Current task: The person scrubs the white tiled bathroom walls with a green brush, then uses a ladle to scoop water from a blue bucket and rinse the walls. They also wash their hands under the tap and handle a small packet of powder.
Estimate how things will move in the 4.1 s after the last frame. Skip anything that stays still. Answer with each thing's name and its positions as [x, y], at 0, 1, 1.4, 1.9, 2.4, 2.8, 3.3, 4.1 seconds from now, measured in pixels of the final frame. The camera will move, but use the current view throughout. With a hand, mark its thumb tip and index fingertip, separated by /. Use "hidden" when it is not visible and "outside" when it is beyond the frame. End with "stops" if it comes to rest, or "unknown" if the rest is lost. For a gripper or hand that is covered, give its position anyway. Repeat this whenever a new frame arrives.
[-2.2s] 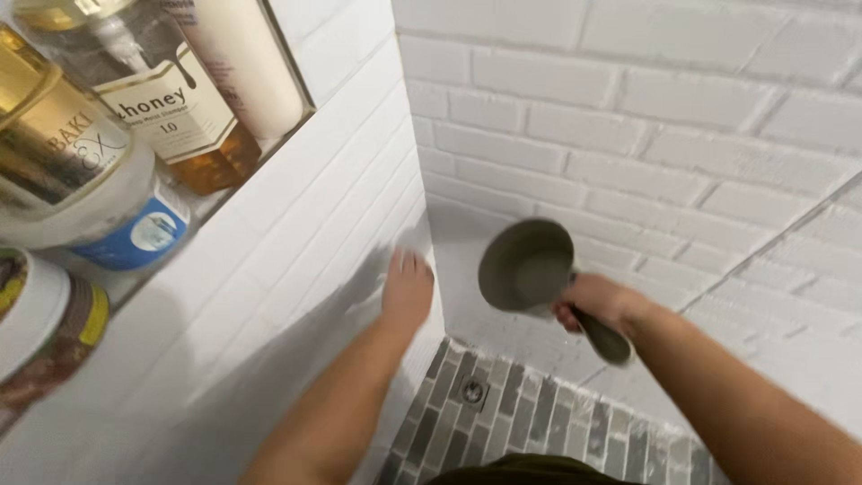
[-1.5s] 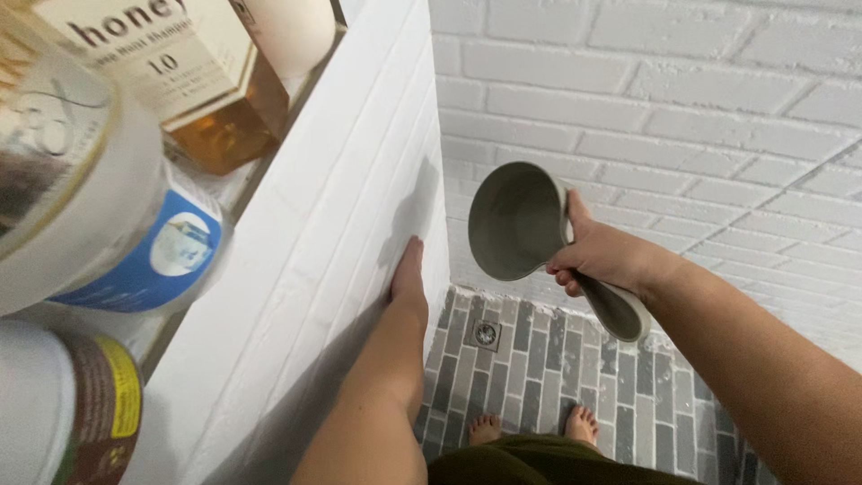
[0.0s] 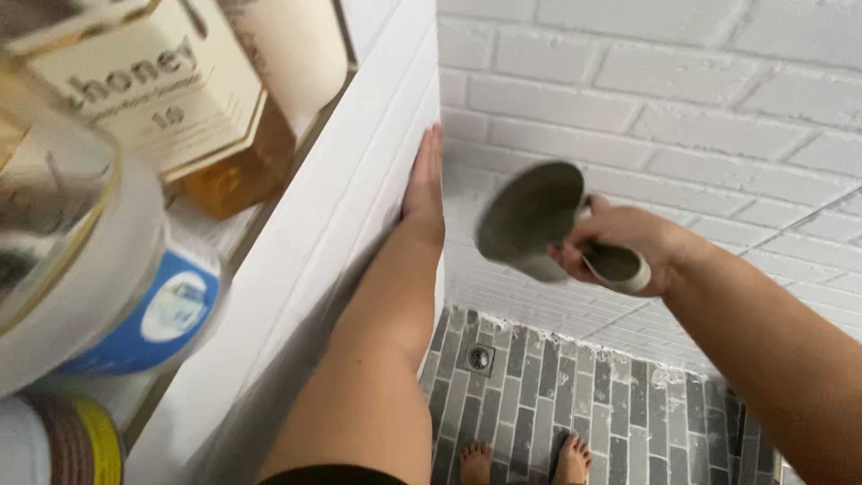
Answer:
gray-green plastic ladle: [536, 224] [556, 212] [506, 272] [608, 284] [533, 210] [583, 228] [666, 278] outside
left hand: [424, 188]/[437, 144] [394, 280]/[405, 241] [384, 340]/[397, 301] [399, 310]/[416, 264] [429, 238]/[432, 201] [436, 228]/[442, 191] [534, 258]/[537, 267] [789, 391]/[779, 399]
right hand: [571, 244]/[577, 208] [637, 229]/[587, 171] [566, 304]/[538, 228] [660, 301]/[640, 249] [600, 251]/[574, 206] [588, 283]/[594, 230] [700, 362]/[694, 321] outside

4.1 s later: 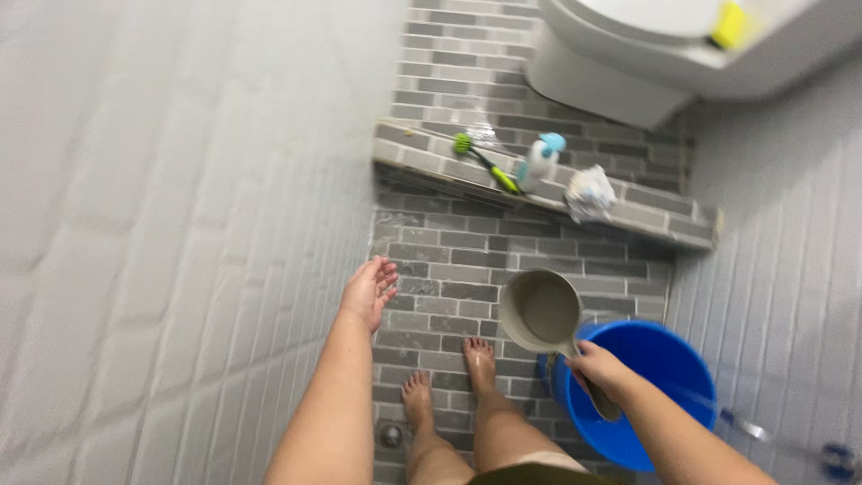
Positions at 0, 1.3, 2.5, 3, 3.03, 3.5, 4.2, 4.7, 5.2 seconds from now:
gray-green plastic ladle: [543, 315] [626, 410] [450, 234] [470, 265] [471, 264] [474, 249] [252, 131] [233, 45] [183, 72]
left hand: [377, 261]/[387, 264] [450, 255]/[454, 258] [416, 265]/[397, 213] [437, 291]/[419, 243] [438, 291]/[421, 244] [443, 285]/[438, 262] [249, 200]/[225, 150] [237, 173]/[228, 117] [205, 164]/[195, 98]
right hand: [566, 365]/[564, 355] [605, 450]/[617, 429] [468, 284]/[462, 280] [479, 271]/[474, 276] [481, 272]/[474, 274] [482, 289]/[474, 293] [367, 238]/[367, 233] [319, 110]/[344, 124] [293, 135]/[306, 154]

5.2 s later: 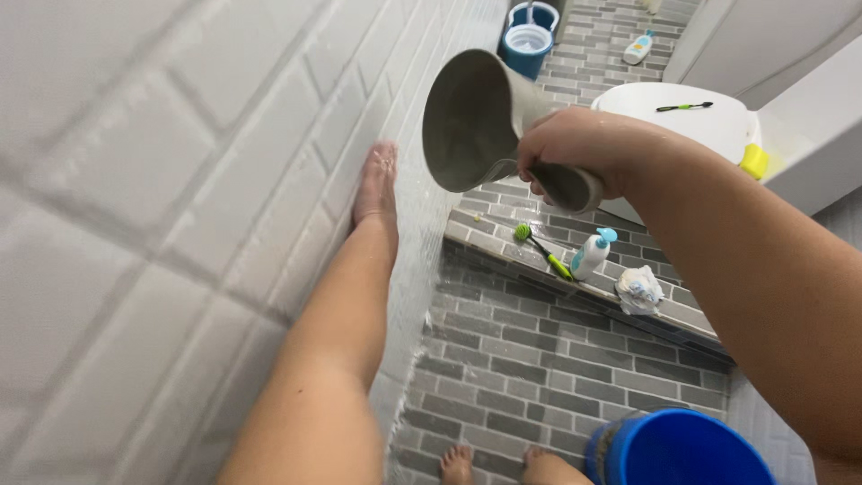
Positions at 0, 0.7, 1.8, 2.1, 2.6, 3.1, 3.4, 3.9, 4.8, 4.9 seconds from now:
gray-green plastic ladle: [482, 124] [494, 327] [468, 418] [476, 284] [474, 149] [521, 155] [603, 193] [666, 245] outside outside
left hand: [387, 194]/[395, 154] [318, 369]/[327, 317] outside/[305, 418] [334, 361]/[348, 314] [408, 228]/[402, 203] [505, 210]/[508, 194] [560, 213]/[533, 175] [618, 258]/[614, 231] [671, 371]/[658, 375] [689, 374]/[675, 378]
right hand: [523, 155]/[522, 166] [533, 298]/[523, 302] [525, 348]/[489, 332] [507, 282]/[494, 271] [513, 193]/[496, 155] [533, 246]/[525, 215] [565, 261]/[557, 259] [621, 293]/[618, 302] outside outside

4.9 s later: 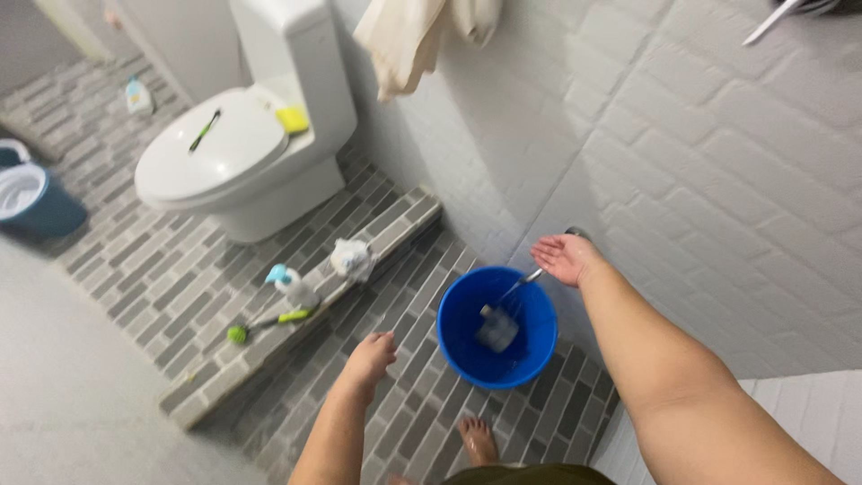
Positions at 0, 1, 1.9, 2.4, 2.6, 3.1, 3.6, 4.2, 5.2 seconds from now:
left hand: [390, 335]/[394, 338] [410, 281]/[414, 286] [377, 273]/[397, 262] [358, 294]/[380, 282] [344, 315]/[368, 302] [318, 359]/[342, 344] [322, 361]/[346, 348] [292, 399]/[315, 381] [277, 463]/[290, 449]
right hand: [548, 239]/[537, 242] [714, 58]/[688, 66] [565, 215]/[538, 213] [582, 223]/[552, 221] [581, 229]/[548, 227] [591, 234]/[555, 234] [594, 232]/[558, 231] [575, 243]/[545, 237] [436, 317]/[419, 321]

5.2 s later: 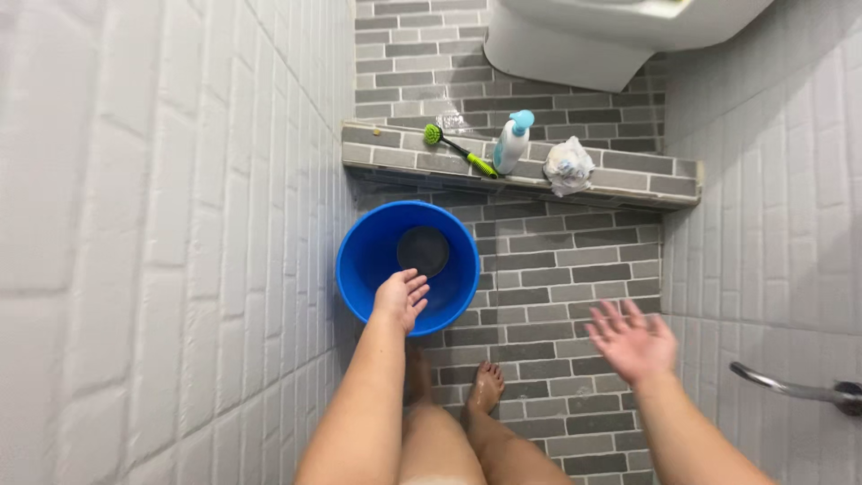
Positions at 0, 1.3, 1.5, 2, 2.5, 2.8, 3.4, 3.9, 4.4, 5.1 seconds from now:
gray-green plastic ladle: [423, 252] [421, 257] [410, 263] [491, 221] outside outside outside outside outside outside
left hand: [407, 272]/[416, 270] [408, 294]/[402, 291] [399, 303]/[390, 301] [441, 293]/[434, 284] [720, 296]/[687, 276] [806, 313]/[767, 314] outside outside outside outside
right hand: [655, 317]/[624, 298] [466, 230]/[446, 233] [495, 239]/[476, 239] [602, 252]/[581, 243] [785, 316]/[783, 287] [815, 381]/[815, 350] outside outside outside outside

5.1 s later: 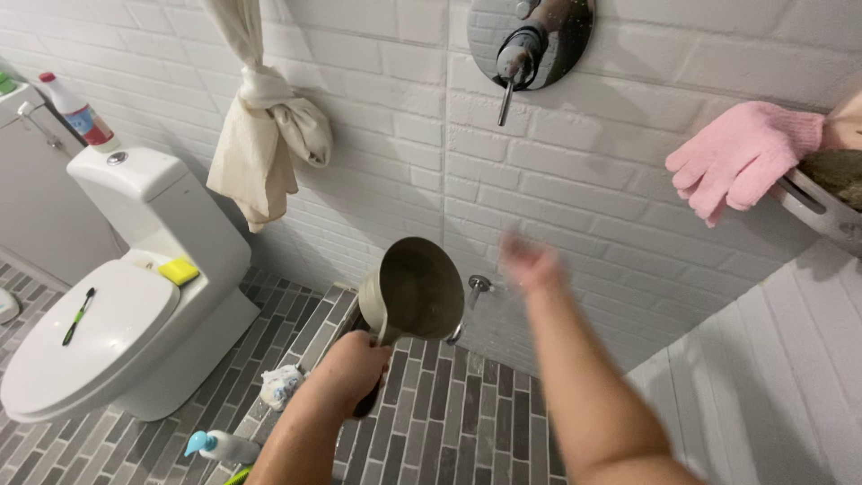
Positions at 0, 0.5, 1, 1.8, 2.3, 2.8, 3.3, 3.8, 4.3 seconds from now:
gray-green plastic ladle: [414, 290] [440, 296] [467, 297] [426, 312] [326, 309] [335, 318] [348, 297] [386, 286] [396, 285]
left hand: [392, 353]/[390, 368] [417, 353]/[409, 359] [441, 353]/[438, 359] [405, 364]/[405, 376] [329, 375]/[329, 381] [335, 377]/[327, 380] [345, 358]/[338, 357] [377, 344]/[371, 347] [384, 341]/[377, 342]
right hand: [532, 261]/[520, 248] [498, 321]/[498, 317] [635, 291]/[629, 279] [491, 322]/[486, 318] [429, 275]/[416, 273] [419, 307]/[409, 303] [453, 284]/[442, 277] [477, 286]/[461, 281] [488, 292]/[480, 285]

